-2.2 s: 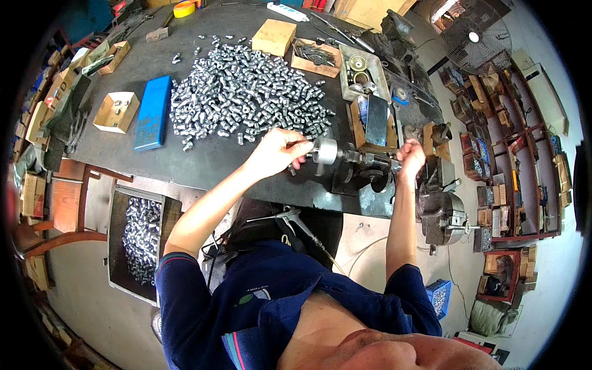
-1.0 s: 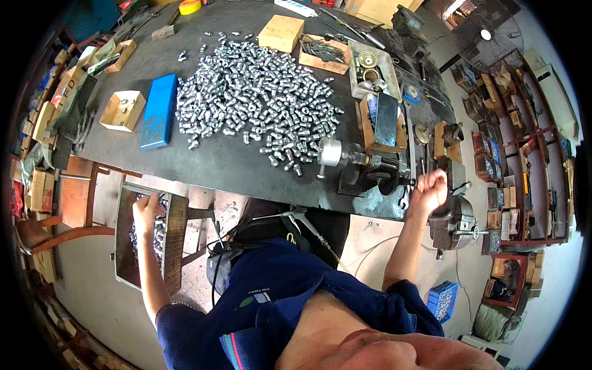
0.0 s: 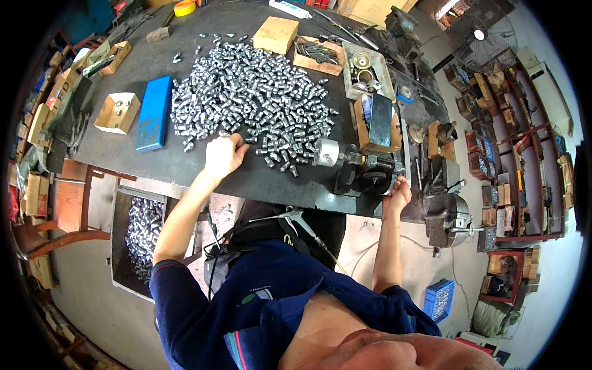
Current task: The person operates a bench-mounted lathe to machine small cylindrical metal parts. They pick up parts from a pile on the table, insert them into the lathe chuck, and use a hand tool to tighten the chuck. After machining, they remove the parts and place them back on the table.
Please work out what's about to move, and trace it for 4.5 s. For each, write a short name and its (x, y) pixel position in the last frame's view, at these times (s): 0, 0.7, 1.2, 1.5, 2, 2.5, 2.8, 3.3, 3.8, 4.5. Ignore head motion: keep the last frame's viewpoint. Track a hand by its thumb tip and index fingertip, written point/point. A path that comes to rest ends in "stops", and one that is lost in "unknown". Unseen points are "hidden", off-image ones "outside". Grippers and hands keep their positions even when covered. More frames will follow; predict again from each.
left hand: (245, 148)/(239, 146) (308, 148)/(310, 141) (310, 151)/(313, 146) (309, 151)/(312, 145) (310, 145)/(313, 147) (311, 144)/(313, 149) (309, 145)/(311, 150) (311, 150)/(313, 148) stops
right hand: (403, 181)/(399, 178) (404, 184)/(401, 181) (410, 185)/(404, 185) (404, 180)/(401, 177) (404, 178)/(399, 177) (411, 188)/(408, 187) (406, 181)/(402, 181) (422, 185)/(418, 183) (411, 147)/(408, 146) (414, 188)/(412, 186)

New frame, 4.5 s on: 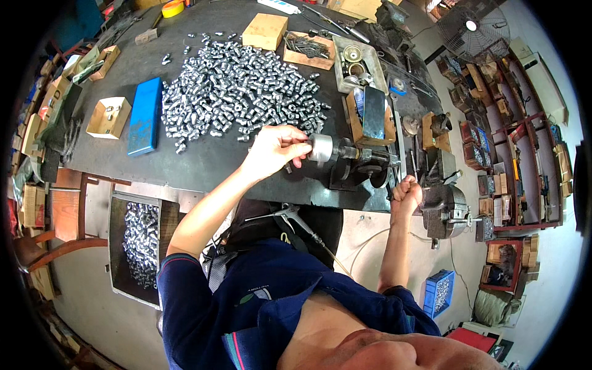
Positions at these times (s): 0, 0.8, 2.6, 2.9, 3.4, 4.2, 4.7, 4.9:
lathe hand crank: (397, 178) (399, 183) (393, 173) (395, 173) (395, 176) (394, 165) (395, 169) (391, 158)
small cylindrical metal part: hidden hidden (245, 138) (295, 146) (307, 145) stops
left hand: (307, 146)/(308, 145) (303, 133)/(297, 154) (246, 146)/(243, 142) (289, 148)/(294, 137) (302, 149)/(304, 142) (307, 149)/(310, 141) (306, 149)/(307, 143) (305, 144)/(306, 141)
right hand: (410, 180)/(408, 179) (425, 178)/(423, 177) (401, 177)/(397, 176) (402, 178)/(398, 176) (407, 183)/(404, 182) (398, 171)/(394, 169) (399, 174)/(397, 176) (396, 142)/(392, 140)

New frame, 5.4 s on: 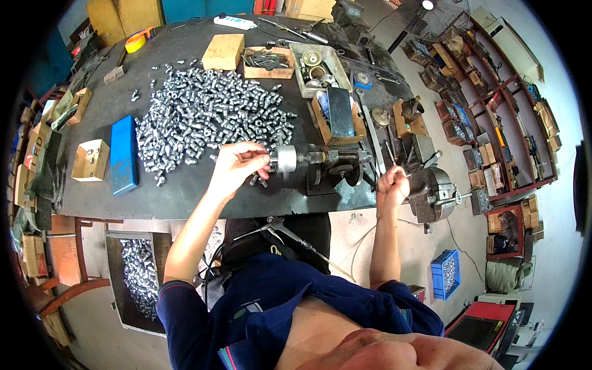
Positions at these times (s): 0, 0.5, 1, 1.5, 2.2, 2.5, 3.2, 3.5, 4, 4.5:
lathe hand crank: (377, 171) (366, 154) (372, 173) (371, 165) (375, 162) (375, 164) (374, 152) (374, 158) (375, 172) (374, 154)
small cylindrical metal part: (273, 160) (219, 170) hidden hidden hidden hidden hidden hidden hidden hidden
left hand: (266, 159)/(268, 154) (211, 170)/(213, 165) (135, 234)/(132, 231) (222, 160)/(218, 153) (271, 153)/(274, 148) (273, 158)/(276, 156) (276, 162)/(279, 156) (277, 161)/(278, 155) (276, 159)/(276, 158) (275, 149)/(273, 168)
right hand: (397, 171)/(394, 172) (379, 130)/(375, 127) (389, 178)/(384, 178) (380, 169)/(376, 168) (381, 170)/(376, 168) (383, 170)/(378, 169) (381, 129)/(376, 127) (378, 164)/(374, 164) (400, 165)/(395, 164) (371, 136)/(366, 135)

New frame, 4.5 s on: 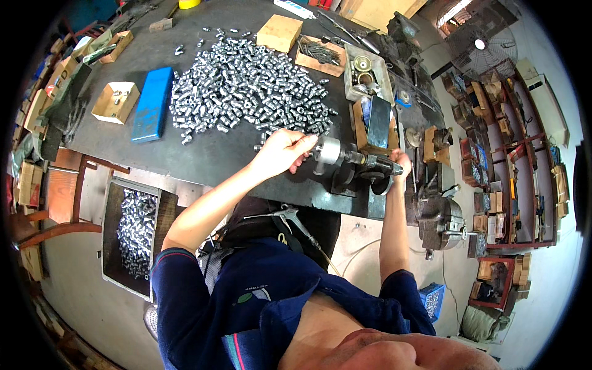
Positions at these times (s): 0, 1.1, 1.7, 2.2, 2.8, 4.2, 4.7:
lathe hand crank: (397, 169) (397, 165) (395, 182) (396, 178) (396, 179) (396, 179) (399, 185)
small cylindrical metal part: (317, 146) (154, 183) hidden hidden hidden hidden hidden
left hand: (315, 140)/(307, 157) (151, 183)/(150, 194) (250, 151)/(249, 143) (266, 219)/(270, 204) (286, 246)/(291, 237) (308, 149)/(310, 146) (307, 144)/(310, 142)
right hand: (399, 152)/(394, 150) (417, 148)/(412, 145) (403, 192)/(401, 192) (400, 187)/(397, 185) (401, 186)/(397, 185) (401, 189)/(398, 187) (425, 186)/(420, 184)

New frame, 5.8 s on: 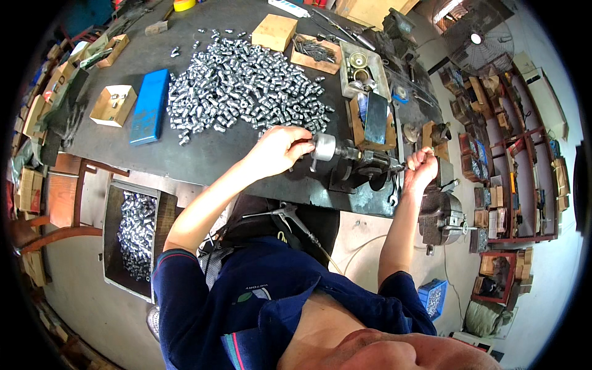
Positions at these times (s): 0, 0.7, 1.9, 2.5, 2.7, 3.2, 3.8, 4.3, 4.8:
lathe hand crank: (401, 166) (399, 161) (399, 183) (393, 168) (392, 167) (394, 167) (393, 169) (394, 172) (398, 185)
small cylindrical metal part: (313, 142) (314, 141) (308, 145) (163, 176) hidden hidden hidden hidden hidden
small cylindrical metal part: hidden hidden hidden (264, 157) (264, 157) (270, 157) (259, 142) (315, 144) (312, 146)
left hand: (311, 145)/(310, 142) (314, 142)/(310, 151) (304, 136)/(297, 153) (155, 173)/(158, 186) (124, 225)/(123, 231) (269, 164)/(265, 155) (257, 145)/(258, 140) (308, 142)/(311, 141) (308, 151)/(313, 143)
right hand: (427, 152)/(425, 150) (422, 150)/(421, 147) (425, 186)/(423, 184) (394, 171)/(393, 166) (392, 172)/(391, 165) (395, 173)/(392, 170) (395, 177)/(392, 173) (396, 180)/(394, 177) (424, 176)/(421, 175)

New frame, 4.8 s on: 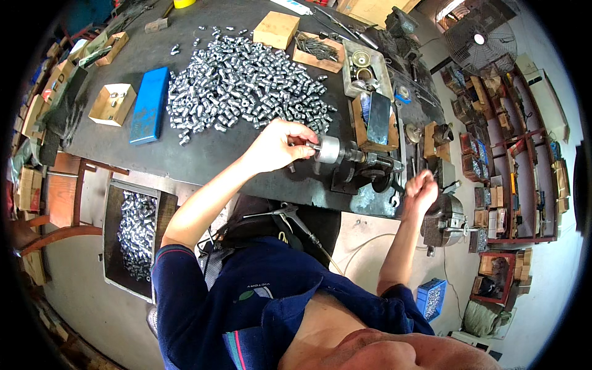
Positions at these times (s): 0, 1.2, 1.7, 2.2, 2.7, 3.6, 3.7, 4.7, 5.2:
lathe hand crank: (401, 186) (400, 189) (396, 177) (400, 164) (395, 169) (396, 176) (396, 176) (398, 178) (398, 181)
small cylindrical metal part: (314, 146) (313, 147) (311, 146) (311, 145) (296, 144) hidden hidden hidden hidden
small cylindrical metal part: (270, 154) (270, 154) (270, 154) (270, 154) (270, 154) (270, 154) (271, 153) (318, 145) (319, 148)
left hand: (312, 152)/(316, 144) (314, 146)/(315, 143) (314, 137)/(308, 156) (312, 134)/(304, 154) (294, 133)/(288, 150) (243, 160)/(246, 151) (254, 159)/(258, 150) (313, 144)/(314, 142) (313, 150)/(316, 145)
right hand: (427, 178)/(424, 177) (429, 180)/(424, 177) (405, 185)/(402, 184) (423, 149)/(422, 148) (399, 172)/(394, 172) (401, 186)/(399, 184) (400, 184)/(398, 183) (404, 187)/(400, 185) (413, 193)/(410, 191)

